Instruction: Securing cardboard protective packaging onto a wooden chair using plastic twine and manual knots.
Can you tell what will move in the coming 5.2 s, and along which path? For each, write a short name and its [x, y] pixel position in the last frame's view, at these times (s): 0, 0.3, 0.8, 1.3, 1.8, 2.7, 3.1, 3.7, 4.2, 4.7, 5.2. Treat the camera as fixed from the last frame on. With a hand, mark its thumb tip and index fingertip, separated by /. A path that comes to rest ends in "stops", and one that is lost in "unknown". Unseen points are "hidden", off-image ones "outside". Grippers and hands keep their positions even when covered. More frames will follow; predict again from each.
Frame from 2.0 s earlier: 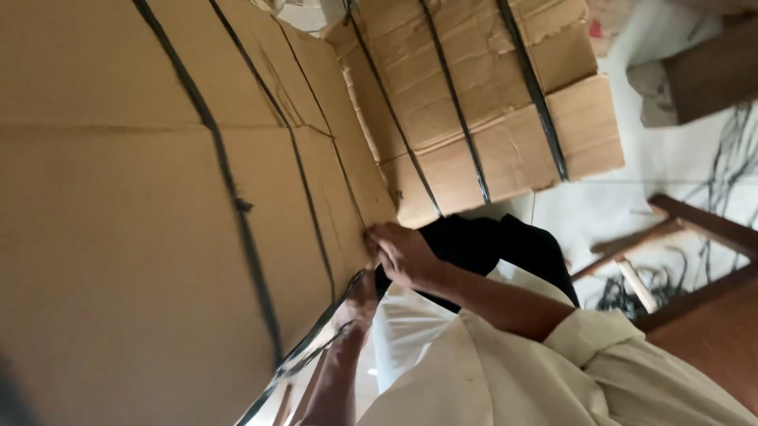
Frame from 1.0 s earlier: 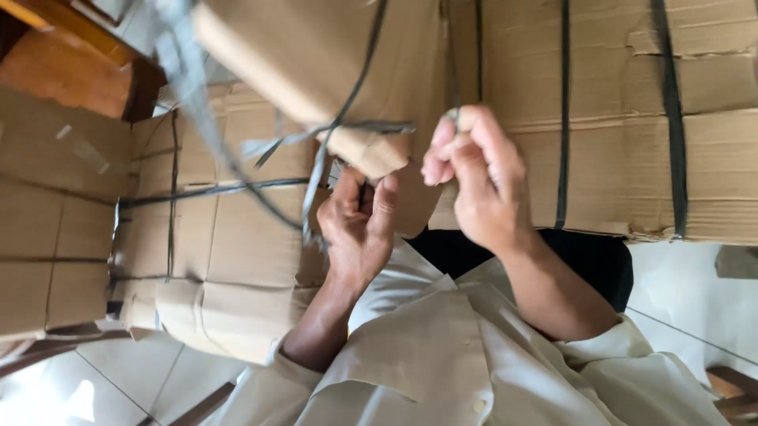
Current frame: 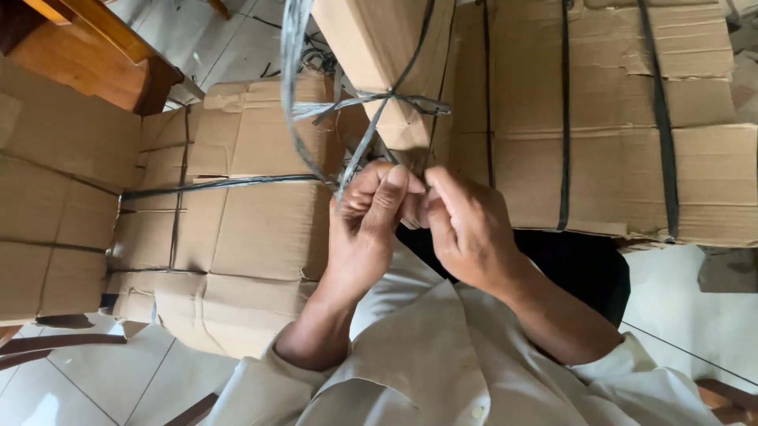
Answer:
dark grey plastic twine: [429, 154] [424, 180] [429, 177] [420, 190] [431, 196] [444, 168] [437, 148] [436, 146] [438, 165] [443, 158] [444, 165]
left hand: [404, 171]/[428, 192] [396, 172]/[421, 194] [422, 169]/[434, 194] [419, 169]/[434, 175] [417, 165]/[426, 189] [432, 165]/[435, 167] [442, 165]/[436, 178] [433, 165]/[433, 183] [429, 189]/[416, 202] [402, 168]/[417, 185] [387, 177]/[407, 190]
right hand: [436, 189]/[418, 200] [436, 204]/[413, 184] [438, 214]/[424, 186] [433, 228]/[416, 190] [432, 258]/[404, 232] [472, 166]/[450, 177] [489, 128]/[449, 130] [463, 171]/[450, 144] [429, 181]/[424, 161] [505, 125]/[498, 145] [544, 189]/[528, 197]

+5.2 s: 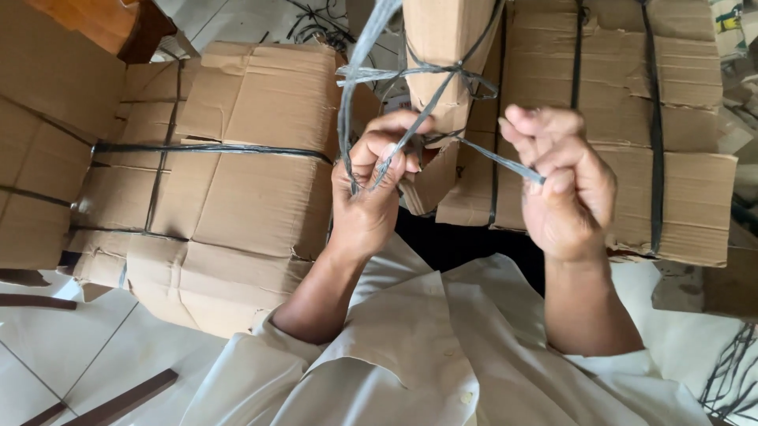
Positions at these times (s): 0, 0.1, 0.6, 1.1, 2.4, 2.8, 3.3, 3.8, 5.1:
dark grey plastic twine: [462, 140] [454, 134] [451, 128] [447, 129] [457, 139] [458, 138] [453, 142] [453, 138] [474, 137]
left hand: [401, 146]/[418, 163] [396, 142]/[414, 170] [381, 107]/[384, 143] [431, 141]/[426, 146] [443, 173]/[446, 167] [437, 149]/[439, 176] [436, 157]/[435, 171] [437, 154]/[442, 166] [446, 173]/[435, 174]
right hand: [565, 175]/[539, 184] [587, 150]/[554, 171] outside/[563, 40] [471, 129]/[483, 123] [478, 146]/[468, 149] [450, 182]/[433, 171] [454, 194]/[424, 183] [492, 177]/[478, 152] [548, 132]/[536, 133]

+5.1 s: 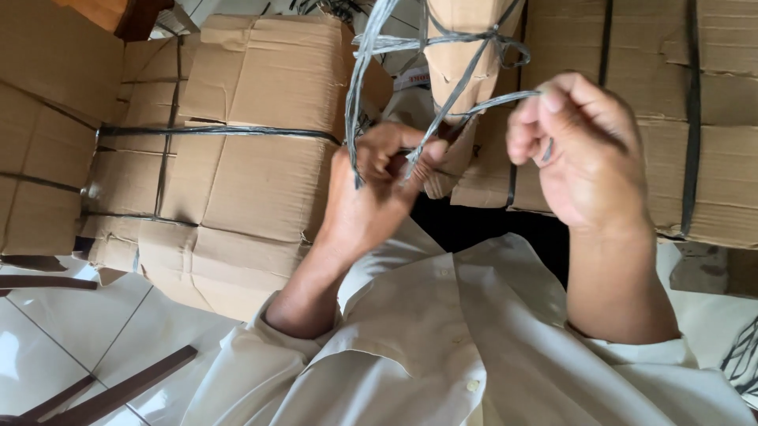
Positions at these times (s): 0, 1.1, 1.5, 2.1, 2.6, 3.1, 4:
dark grey plastic twine: [471, 112] [438, 107] [439, 101] [434, 114] [452, 111] [444, 116] [439, 124]
left hand: [442, 152]/[432, 154] [376, 100]/[368, 141] [415, 129]/[409, 144] [453, 169]/[431, 202] [392, 122]/[373, 168] [398, 183]/[406, 191] [471, 158]/[430, 164]
right hand: [550, 103]/[538, 105] outside/[562, 32] [605, 82]/[595, 88] [501, 92]/[492, 101] [536, 58]/[545, 79] [543, 112]/[533, 119] [452, 192]/[444, 179]

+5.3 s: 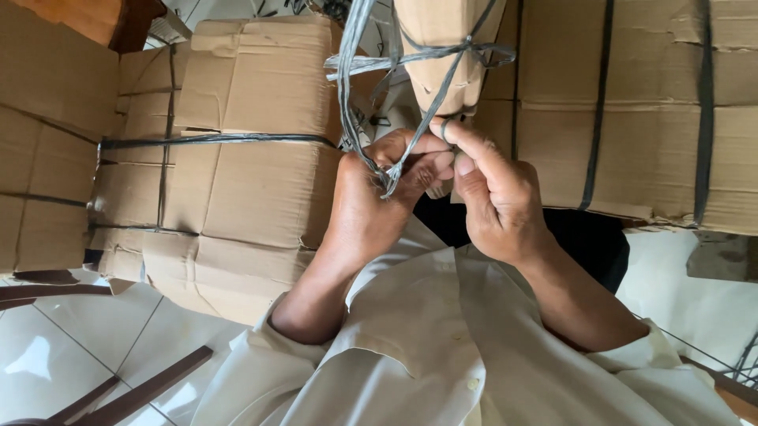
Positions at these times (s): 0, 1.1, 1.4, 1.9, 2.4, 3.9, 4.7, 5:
dark grey plastic twine: [445, 128] [432, 118] [438, 124] [454, 124] [452, 127] [453, 125] [458, 130] [455, 134]
left hand: [456, 160]/[455, 156] [426, 146]/[416, 151] [434, 156]/[413, 152] [439, 153]/[419, 157] [438, 153]/[421, 164] [441, 153]/[424, 162] [435, 147]/[397, 136] [435, 152]/[397, 135]
right hand: [456, 154]/[435, 117] [457, 166]/[443, 121] [462, 159]/[448, 123] [460, 140]/[465, 131] [459, 145]/[466, 130] [461, 135]/[453, 146] [470, 145]/[461, 132] [437, 168]/[433, 154]

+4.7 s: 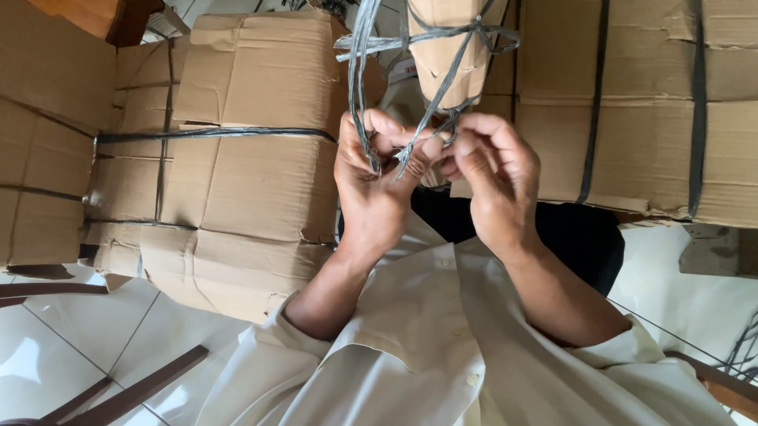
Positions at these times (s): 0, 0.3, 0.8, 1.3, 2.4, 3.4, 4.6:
dark grey plastic twine: [450, 124] [447, 128] [453, 125] [454, 110] [470, 104] [461, 112] [432, 118]
left hand: [427, 141]/[390, 130] [427, 146]/[390, 130] [421, 137]/[384, 117] [424, 158]/[434, 136] [381, 74]/[385, 112] [445, 118]/[432, 120] [453, 135]/[451, 154]
right hand: [462, 138]/[453, 126] [430, 162]/[425, 149] [502, 162]/[505, 154] [497, 130]/[528, 81] [566, 37]/[567, 56] [481, 128]/[485, 140] [445, 150]/[428, 114]

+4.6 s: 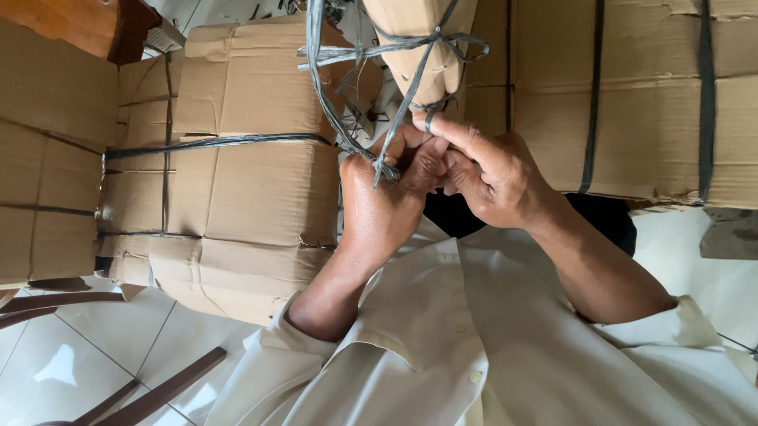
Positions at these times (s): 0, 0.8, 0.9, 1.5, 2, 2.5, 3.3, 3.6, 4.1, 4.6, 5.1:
dark grey plastic twine: [429, 118] [435, 117] [436, 117] [435, 126] [445, 125] [452, 108] [451, 108] [454, 109] [426, 138] [436, 116] [442, 101]
left hand: [450, 136]/[449, 155] [419, 132]/[413, 128] [426, 134]/[416, 127] [431, 146]/[396, 124] [421, 135]/[416, 130] [364, 107]/[368, 113] [383, 76]/[393, 105] [375, 88]/[380, 101] [479, 112]/[434, 82] [449, 94]/[435, 92] [480, 146]/[374, 64]
right hand: [444, 150]/[426, 114] [447, 152]/[421, 118] [442, 159]/[422, 121] [441, 143]/[436, 114] [455, 119]/[449, 130] [521, 98]/[509, 93] [529, 57]/[527, 78] [519, 65]/[524, 81] [471, 90]/[472, 21] outside [578, 98]/[569, 74]

